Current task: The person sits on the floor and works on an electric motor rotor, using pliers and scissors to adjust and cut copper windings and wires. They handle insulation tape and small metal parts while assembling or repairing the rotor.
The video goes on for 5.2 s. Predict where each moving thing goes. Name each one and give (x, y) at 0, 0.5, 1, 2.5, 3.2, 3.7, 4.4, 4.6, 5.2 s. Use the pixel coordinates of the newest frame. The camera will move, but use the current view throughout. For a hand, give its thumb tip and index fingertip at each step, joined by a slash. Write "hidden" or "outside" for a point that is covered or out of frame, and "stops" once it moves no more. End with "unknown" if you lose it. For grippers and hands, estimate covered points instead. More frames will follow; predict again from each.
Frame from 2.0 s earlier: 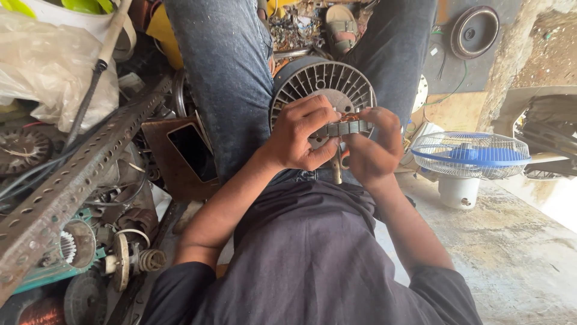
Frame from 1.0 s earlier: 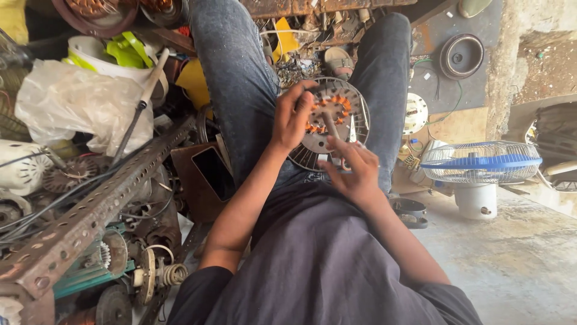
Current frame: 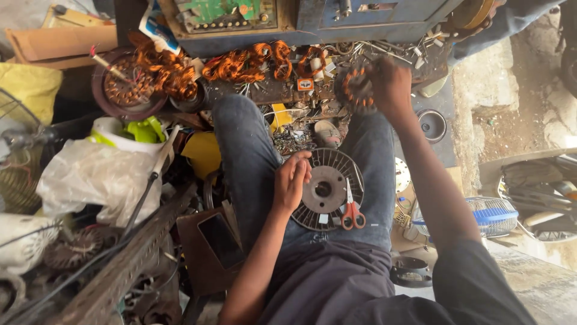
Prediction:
small stator with bright orange coils and shaft: (359, 88) (351, 56) (373, 57) (373, 57) (373, 57) (373, 57) (373, 57) (373, 57) hidden
large copper-wound stator with shaft and lead wires: hidden hidden hidden outside outside (493, 15) (342, 166) (326, 176) (325, 176)
left hand: (301, 161)/(310, 155) (297, 172)/(300, 169) (295, 168)/(294, 167) (288, 157)/(287, 159) (290, 158)/(290, 160) (367, 134)/(371, 116) (297, 159)/(316, 126) (290, 176)/(284, 143) (303, 250)/(299, 210)
right hand: (366, 69)/(374, 71) (361, 54)/(365, 47) outside outside outside outside (340, 169)/(354, 156) (329, 179)/(341, 172) (328, 185)/(339, 175)

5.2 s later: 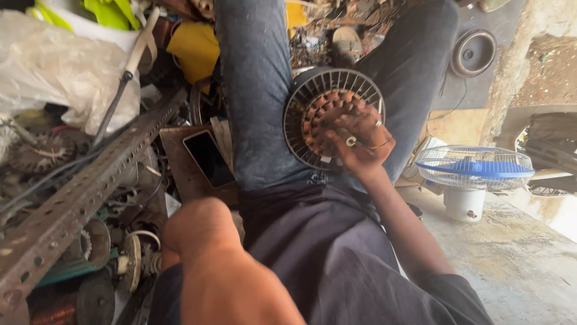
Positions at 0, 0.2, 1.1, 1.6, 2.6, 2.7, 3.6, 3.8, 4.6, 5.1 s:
large copper-wound stator with shaft and lead wires: (334, 123) (333, 122) (335, 106) (335, 106) (343, 100) (344, 99) (343, 94) (343, 94) (333, 97) (334, 96)
left hand: (293, 218)/(295, 167) (299, 214)/(300, 168) (326, 223)/(325, 189) (333, 194)/(332, 168) (345, 116)/(345, 103) (345, 114)/(344, 102) (346, 117)/(349, 100) (346, 119)/(348, 101) (350, 129)/(344, 102) (348, 126)/(344, 102)
right hand: (331, 130)/(346, 122) (332, 134)/(349, 117) (389, 148)/(406, 137) (382, 149)/(393, 139) (380, 140)/(387, 137) (380, 140)/(387, 137) (378, 138)/(384, 136) (381, 128)/(386, 127) (392, 114)/(391, 112) (381, 111)/(376, 112)

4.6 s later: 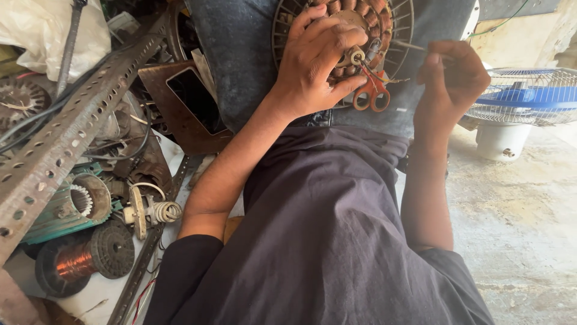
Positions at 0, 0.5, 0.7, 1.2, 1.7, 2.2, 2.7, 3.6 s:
large copper-wound stator with shaft and lead wires: (347, 32) (349, 31) (351, 31) (351, 33) (354, 34) (357, 35) (359, 39) (363, 38)
thin metal pick rod: (422, 49) (401, 55) (403, 54) (404, 54) (406, 54) (401, 55) (418, 49) (402, 66)
left hand: (369, 75)/(362, 39) (367, 71)/(362, 39) (365, 73)/(361, 40) (366, 72)/(363, 38) (368, 73)/(365, 40) (367, 73)/(366, 40) (369, 73)/(368, 40) (369, 70)/(375, 41)
right hand: (429, 52)/(428, 49) (415, 50)/(408, 49) (414, 44)/(408, 47) (414, 48)/(411, 49) (416, 46)/(411, 48) (412, 41)/(405, 51) (433, 45)/(421, 46) (406, 65)/(404, 63)

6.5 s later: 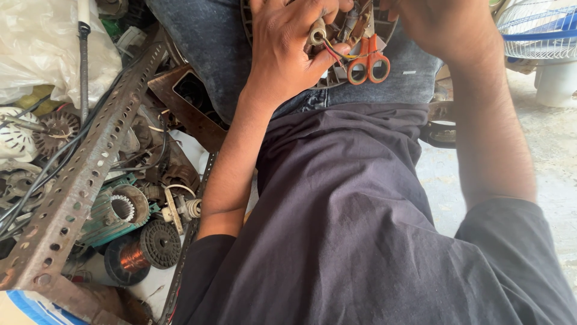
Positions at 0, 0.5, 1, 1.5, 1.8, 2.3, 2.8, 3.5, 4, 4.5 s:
large copper-wound stator with shaft and lead wires: (326, 18) (325, 16) (324, 10) (326, 11) (327, 9) (325, 11) (323, 9) (333, 7) (333, 5) (336, 3)
orange-handled scissors: (369, 54) (369, 54) (369, 54) (369, 54) (369, 54) (369, 54) (369, 54) (377, 42) (383, 47) (376, 48)
thin metal pick rod: hidden hidden (388, 1) (397, 12) hidden hidden hidden (400, 17) stops
left hand: (346, 40)/(330, 21) (345, 41)/(330, 17) (348, 43)/(341, 8) (358, 45)/(347, 6) (362, 47)/(348, 6) (359, 45)/(348, 5) (359, 45)/(347, 2) (337, 35)/(334, 19) (346, 52)/(335, 12) (319, 54)/(288, 44)

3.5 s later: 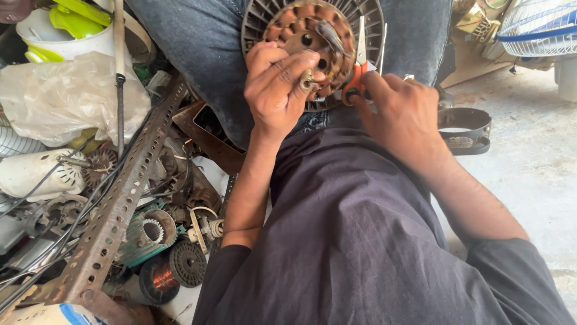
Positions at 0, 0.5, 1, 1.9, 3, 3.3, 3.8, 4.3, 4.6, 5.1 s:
large copper-wound stator with shaft and lead wires: (311, 47) (307, 49) (308, 49) (301, 43) (298, 50) (299, 50) (300, 49) (303, 49) (303, 55) (299, 51)
orange-handled scissors: (360, 69) (365, 73) (361, 74) (365, 90) (345, 85) (343, 82) (342, 79) (378, 65) (368, 64) (349, 34)
left hand: (318, 70)/(313, 56) (324, 87)/(309, 54) (300, 90)/(268, 88) (279, 109)/(247, 88) (313, 56)/(297, 47) (315, 56)/(302, 47) (316, 54)/(302, 49) (327, 59)/(301, 32) (326, 71)/(298, 52) (324, 66)/(299, 61)
right hand: (354, 99)/(366, 84) (360, 96)/(375, 54) (357, 98)/(369, 62) (368, 113)/(374, 88) (365, 113)/(347, 93) (355, 114)/(342, 94) (346, 115)/(340, 92) (368, 88)/(385, 73) (364, 85)/(374, 73) (335, 66)/(340, 50)

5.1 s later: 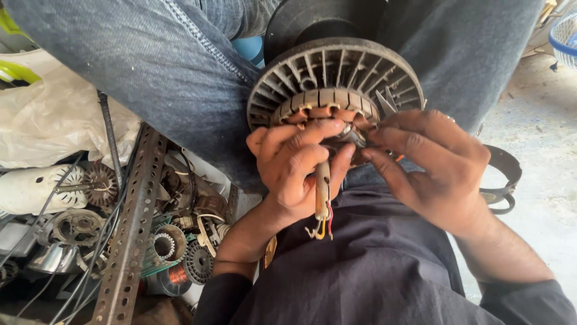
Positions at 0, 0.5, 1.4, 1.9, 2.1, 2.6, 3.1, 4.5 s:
large copper-wound stator with shaft and lead wires: (325, 129) (324, 129) (323, 142) (323, 126) (325, 114) (324, 137) (321, 134) (318, 138)
left hand: (355, 146)/(325, 152) (355, 159)/(321, 177) (348, 176)/(323, 195) (350, 154)/(330, 172) (352, 144)/(333, 158) (350, 150)/(332, 159) (350, 142)/(338, 148) (350, 144)/(336, 148)
right hand: (370, 148)/(379, 134) (361, 157)/(368, 147) (361, 166)/(365, 151) (365, 153)/(370, 143) (373, 150)/(381, 141) (370, 144)/(372, 130) (363, 136)/(374, 138) (357, 145)/(363, 137)

